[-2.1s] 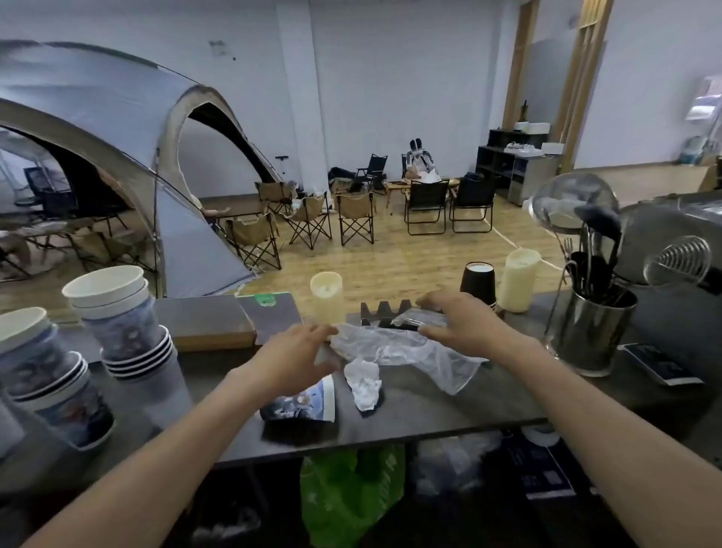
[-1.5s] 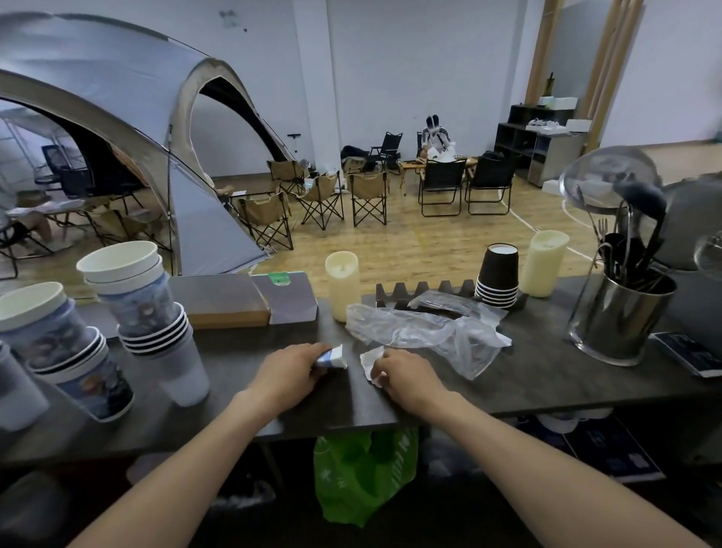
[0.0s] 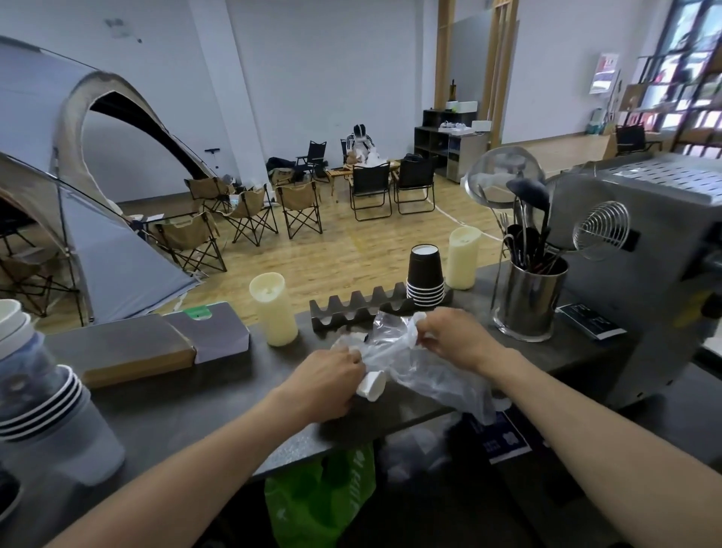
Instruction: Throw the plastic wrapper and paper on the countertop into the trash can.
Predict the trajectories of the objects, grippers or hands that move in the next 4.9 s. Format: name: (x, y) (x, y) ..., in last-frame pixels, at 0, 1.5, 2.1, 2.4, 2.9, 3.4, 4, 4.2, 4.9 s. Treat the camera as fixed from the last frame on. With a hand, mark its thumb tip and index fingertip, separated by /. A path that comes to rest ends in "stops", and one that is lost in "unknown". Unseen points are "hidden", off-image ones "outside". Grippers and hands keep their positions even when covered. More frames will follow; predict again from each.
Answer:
flattened printed paper cup: (368, 384) (636, 547) hidden hidden hidden hidden hidden hidden hidden
clear plastic wrapper: (423, 364) outside outside outside hidden hidden hidden hidden hidden
small white paper scrap: hidden hidden hidden hidden (357, 342) (357, 342) (391, 356) (454, 357) outside
left hand: (353, 389)/(364, 371) outside outside outside (524, 430)/(534, 412) (345, 359)/(345, 336) (386, 385)/(396, 377) (438, 382)/(443, 371) outside
right hand: (420, 341)/(417, 340) outside outside outside (570, 406)/(561, 387) (372, 370)/(368, 337) (398, 371)/(394, 366) (458, 376)/(457, 363) outside

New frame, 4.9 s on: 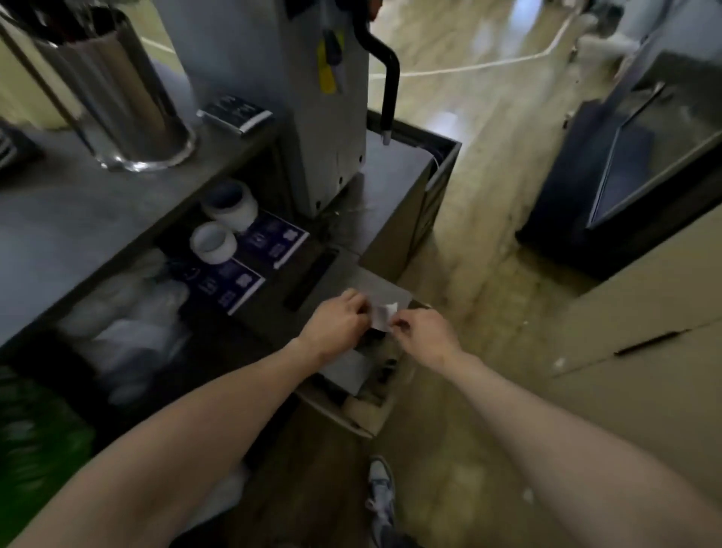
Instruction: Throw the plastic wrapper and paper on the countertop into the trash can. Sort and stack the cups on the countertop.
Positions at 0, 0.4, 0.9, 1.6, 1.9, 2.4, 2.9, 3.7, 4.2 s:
brown cardboard trash box: (367, 390) (367, 390) (375, 379) (312, 359) (248, 426) hidden hidden hidden hidden
left hand: (363, 328)/(363, 327) (367, 341)/(370, 328) (349, 328)/(350, 304) (287, 330)/(282, 300) (203, 309)/(204, 274) outside unknown
right hand: (394, 328)/(389, 329) (392, 356)/(379, 337) (383, 347)/(398, 354) (331, 328)/(337, 326) (225, 235)/(223, 221) outside unknown

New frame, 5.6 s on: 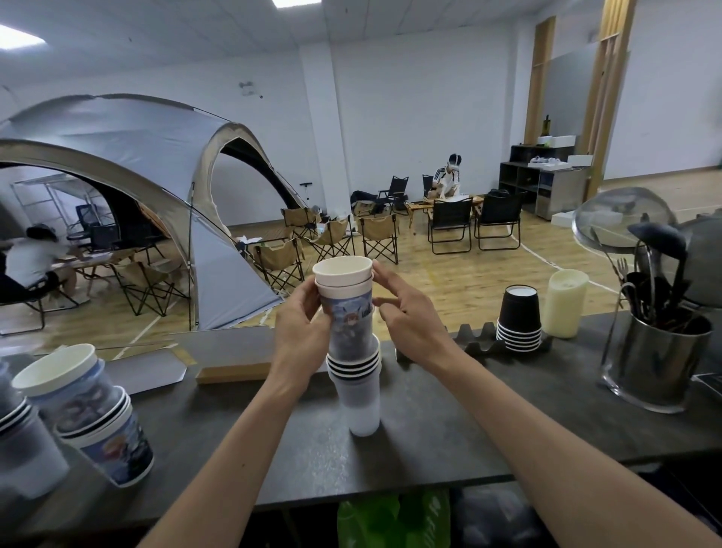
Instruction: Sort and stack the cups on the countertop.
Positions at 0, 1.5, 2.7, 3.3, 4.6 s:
pair of blue printed paper cups: (346, 305) (498, 369) stops
translucent plastic cup: (351, 339) (351, 339) (413, 380) (422, 372) (388, 392)
small stack of black paper cups: (354, 365) (354, 365) (354, 365) (354, 365) (271, 308)
translucent plastic cup: (360, 403) (360, 403) (360, 403) (360, 403) (338, 405)
left hand: (329, 314)/(315, 272) (451, 351)/(439, 310) (418, 375)/(401, 344) (395, 370)/(390, 317) (302, 307)/(275, 259)
right hand: (384, 304)/(370, 257) (522, 330)/(521, 301) (424, 386)/(439, 348) (424, 378)/(440, 364) (314, 405)/(350, 360)

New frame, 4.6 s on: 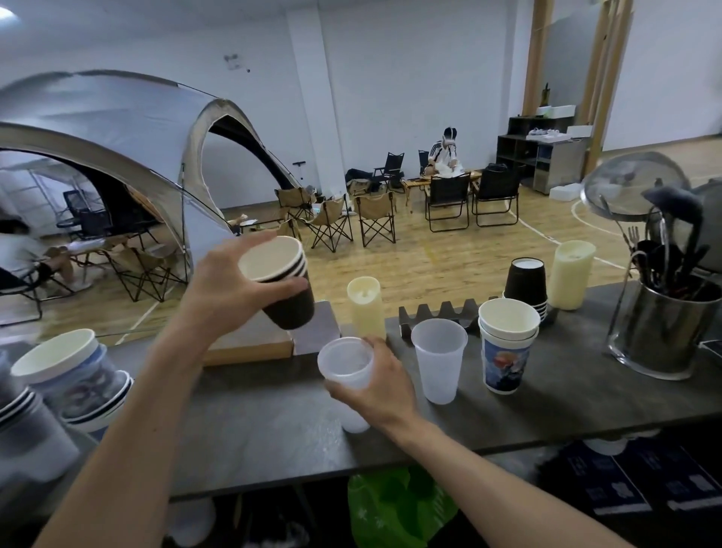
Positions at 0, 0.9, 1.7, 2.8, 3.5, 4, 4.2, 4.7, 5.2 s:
small stack of black paper cups: (280, 282) (358, 374) (328, 379) stops
translucent plastic cup: (350, 382) (425, 351) (396, 351) stops
blue printed paper cup: (65, 371) (65, 371) (65, 371) (65, 371) (177, 353) (221, 341) (221, 337) (280, 232) (521, 271)
translucent plastic cup: (82, 393) (82, 393) (82, 393) (82, 393) (187, 377) (231, 365) (237, 369) (226, 349) (225, 348)
pair of black paper cups: (99, 407) (99, 407) (99, 407) (99, 407) (196, 392) (243, 383) stops
blue printed paper cup: (104, 423) (104, 423) (104, 423) (104, 423) (213, 421) (252, 414) stops
left hand: (309, 283)/(277, 235) (379, 384)/(346, 324) (351, 392)/(315, 339) (126, 439)/(95, 423) (202, 408)/(169, 378) (241, 374)/(182, 329) (241, 362)/(212, 322) (252, 366)/(213, 322) (249, 362)/(225, 320)
right hand: (323, 382)/(357, 337) (404, 345)/(438, 303) (375, 355)/(409, 311) (163, 397)/(181, 343) (202, 450)/(202, 384) (235, 335)/(261, 291) (185, 357)/(227, 289) (254, 211)/(305, 156) (505, 245)/(539, 210)

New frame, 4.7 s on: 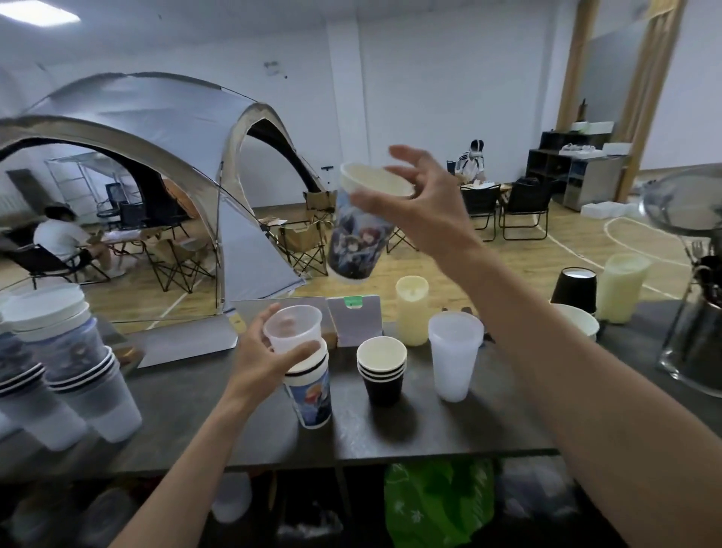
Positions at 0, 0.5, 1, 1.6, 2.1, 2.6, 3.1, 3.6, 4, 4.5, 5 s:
blue printed paper cup: (367, 223) (592, 275) (565, 320) stops
translucent plastic cup: (294, 331) (292, 330) (295, 331) (293, 337) (340, 267) (456, 318) (457, 332) stops
pair of black paper cups: (305, 363) (304, 364) (306, 362) (304, 363) (302, 359) (307, 358) (310, 357) (310, 360) (307, 357) (306, 350) (305, 342)
left hand: (322, 347)/(283, 305) (317, 344)/(292, 304) (320, 346)/(288, 307) (318, 382)/(260, 307) (321, 395)/(299, 347) (328, 394)/(301, 348) (329, 395)/(303, 353) stops
right hand: (354, 200)/(393, 154) (576, 249)/(609, 217) (545, 316)/(567, 280) (342, 312)/(351, 264) (324, 261)/(343, 211) (446, 319)/(458, 283) (348, 327)/(358, 282) (300, 349)/(309, 302) (300, 373)/(300, 313) (296, 363)/(295, 320) (304, 350)/(300, 308)

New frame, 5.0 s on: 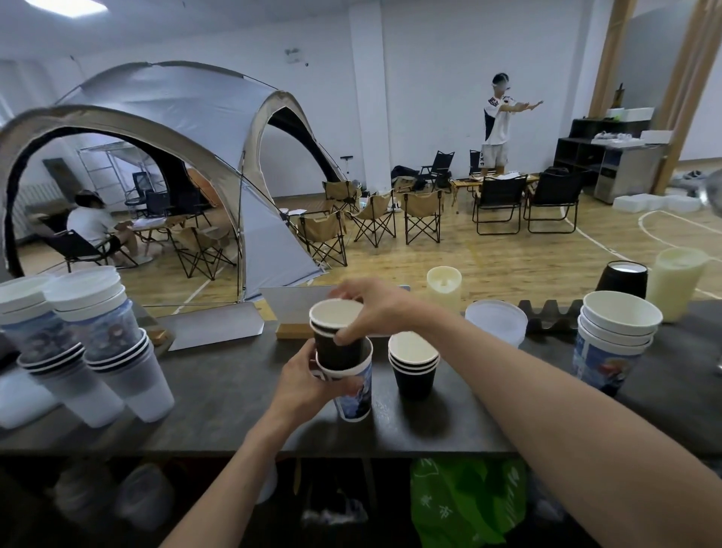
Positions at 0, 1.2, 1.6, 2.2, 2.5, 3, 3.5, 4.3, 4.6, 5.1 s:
pair of black paper cups: (338, 331) (410, 340) stops
blue printed paper cup: (351, 386) (349, 383) (384, 319) (659, 268) (630, 314) (571, 310) (575, 307) hidden hidden hidden
tall stack of mixed cups: (114, 346) (114, 346) (114, 346) (114, 346) (114, 346) (114, 346) (114, 346) (114, 346) (114, 343) (218, 332)
left hand: (357, 390)/(338, 344) (359, 404)/(338, 358) (379, 353)/(361, 308) (570, 292)/(582, 249) (547, 333)/(538, 290) (511, 344)/(510, 303) (447, 327)/(433, 290) (134, 398)/(71, 368) (134, 392)/(91, 346) (228, 368)/(194, 332)
right hand: (337, 339)/(332, 296) (327, 385)/(324, 335) (354, 309)/(359, 252) (619, 252)/(636, 211) (591, 335)/(595, 281) (543, 335)/(545, 280) (451, 286)/(449, 255) (148, 378)/(165, 329) (140, 380)/(143, 334) (245, 367)/(241, 320)

